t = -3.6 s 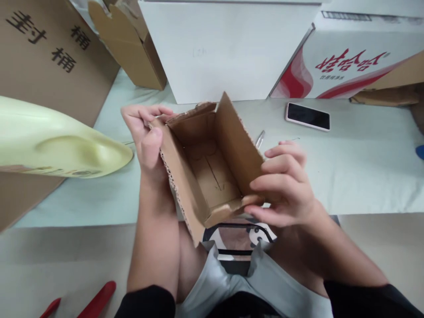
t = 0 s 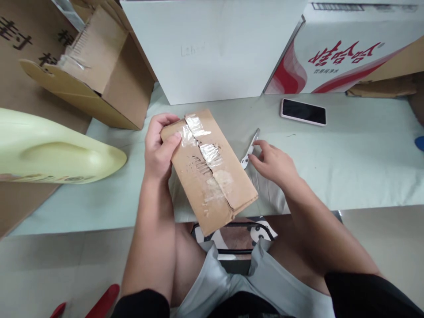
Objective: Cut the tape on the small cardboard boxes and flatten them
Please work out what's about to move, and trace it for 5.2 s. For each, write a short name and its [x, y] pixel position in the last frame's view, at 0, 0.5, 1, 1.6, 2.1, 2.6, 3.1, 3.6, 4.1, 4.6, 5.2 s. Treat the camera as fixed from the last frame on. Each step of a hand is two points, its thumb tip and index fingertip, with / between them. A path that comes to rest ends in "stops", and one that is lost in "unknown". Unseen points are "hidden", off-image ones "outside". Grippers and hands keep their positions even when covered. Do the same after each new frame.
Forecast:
white utility knife: [250, 150] [252, 152] [264, 157] [292, 147] [312, 197] [312, 229] [286, 235] [296, 247] [313, 240] [350, 188] [252, 148]
left hand: [183, 134]/[175, 121] [183, 134]/[175, 122] [182, 135]/[176, 122] [183, 133]/[176, 122] [183, 132]/[176, 123] [184, 133]/[179, 124] [185, 134]/[179, 125] [189, 133]/[184, 126] stops
right hand: [251, 155]/[253, 145] [246, 159]/[247, 154] [263, 155]/[257, 141] [268, 146]/[263, 143] [251, 190]/[248, 193] [236, 199]/[237, 199] [235, 200]/[244, 214] [246, 210]/[255, 224] [249, 213]/[262, 225] [286, 170]/[301, 172] [247, 155]/[245, 142]

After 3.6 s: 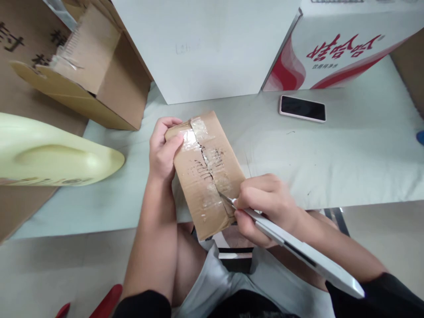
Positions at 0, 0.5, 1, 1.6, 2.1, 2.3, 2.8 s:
white utility knife: [295, 247] [311, 240] [349, 186] [250, 147] [271, 152] stops
right hand: [244, 210]/[254, 224] [247, 213]/[260, 225] [284, 168]/[299, 170] [245, 153]/[243, 141] [228, 202]/[208, 185] [228, 202]/[211, 185] [223, 204]/[209, 186]

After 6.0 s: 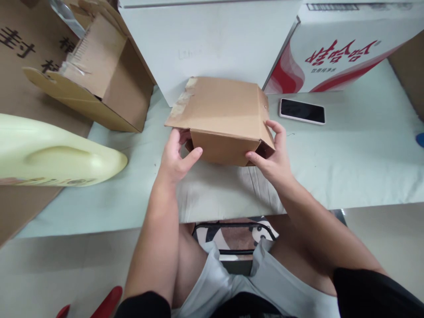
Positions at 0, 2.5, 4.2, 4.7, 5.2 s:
small cardboard box with shiny tape patches: [222, 122] [207, 153] outside outside [368, 85]
left hand: [203, 150]/[195, 124] [135, 133]/[176, 130] [139, 126]/[160, 120] [146, 123]/[165, 122] [142, 126]/[161, 124]
right hand: [243, 155]/[262, 120] [257, 153]/[252, 145] outside outside [369, 127]/[378, 121]

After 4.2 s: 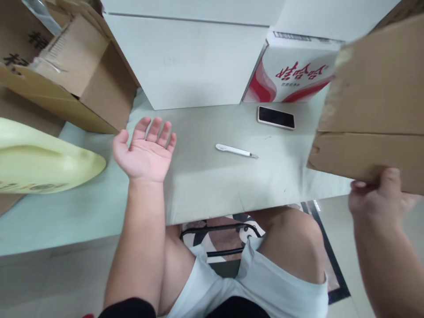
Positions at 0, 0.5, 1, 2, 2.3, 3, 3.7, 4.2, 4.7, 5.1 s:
small cardboard box with shiny tape patches: [374, 110] [369, 79] [320, 96] stops
small cardboard box with taped dark seam: [79, 81] [79, 81] [79, 81] [71, 89] [98, 110] [187, 145] [189, 151] [195, 149] [199, 109] [211, 131]
left hand: [122, 126]/[144, 121] [129, 123]/[150, 123] [124, 126]/[145, 125] [46, 131]/[59, 154] outside [118, 113]/[127, 127] [155, 130]/[151, 116] [145, 132]/[157, 127] [136, 122]/[173, 141] [189, 152]/[193, 165]
right hand: [371, 169]/[399, 173] [367, 111]/[384, 105] [328, 131]/[333, 126] [79, 109]/[66, 102] [132, 121]/[140, 134] [247, 167]/[237, 170] [226, 176]/[217, 153] [242, 154]/[232, 143] [250, 172]/[240, 134] [238, 164]/[229, 151]

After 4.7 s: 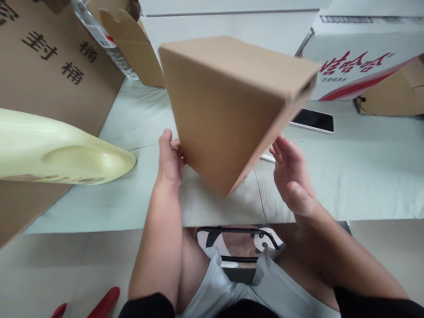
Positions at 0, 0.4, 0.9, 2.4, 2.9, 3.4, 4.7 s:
white utility knife: [268, 158] [268, 158] [268, 158] [325, 126] [308, 186] [301, 206] [302, 216]
small cardboard box with taped dark seam: [229, 110] [240, 134] [225, 147] hidden [216, 146] stops
left hand: [166, 124]/[197, 142] [214, 155]/[215, 168] [207, 156]/[199, 118] unknown
right hand: [286, 186]/[276, 141] [270, 174]/[259, 158] [247, 190]/[236, 175] [293, 140]/[286, 131] [248, 183]/[247, 174] [245, 185]/[243, 180] [237, 185]/[234, 181]

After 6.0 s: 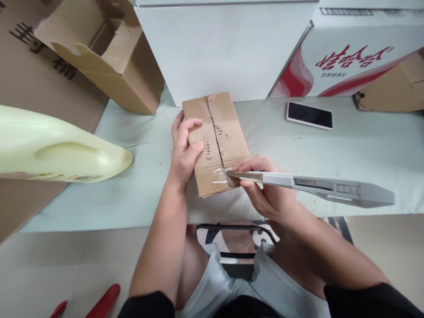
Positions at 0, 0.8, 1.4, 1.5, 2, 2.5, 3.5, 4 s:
white utility knife: [311, 185] [309, 188] [318, 189] [318, 186] [334, 177] [263, 138] [263, 156] [263, 156]
small cardboard box with taped dark seam: [216, 143] [216, 143] [220, 144] [220, 144] [221, 143] [222, 143] [224, 143] [226, 142]
left hand: [201, 145]/[199, 125] [201, 146]/[198, 125] [200, 139]/[198, 121] [200, 138]/[197, 121] [199, 137]/[196, 120] [200, 137]/[196, 121] [205, 139]/[200, 120] unknown
right hand: [239, 185]/[235, 176] [239, 184]/[235, 178] [246, 188]/[240, 183] [246, 188]/[239, 182] [250, 202]/[247, 196] [267, 151]/[267, 156] [247, 170]/[231, 176] [246, 174]/[237, 176]

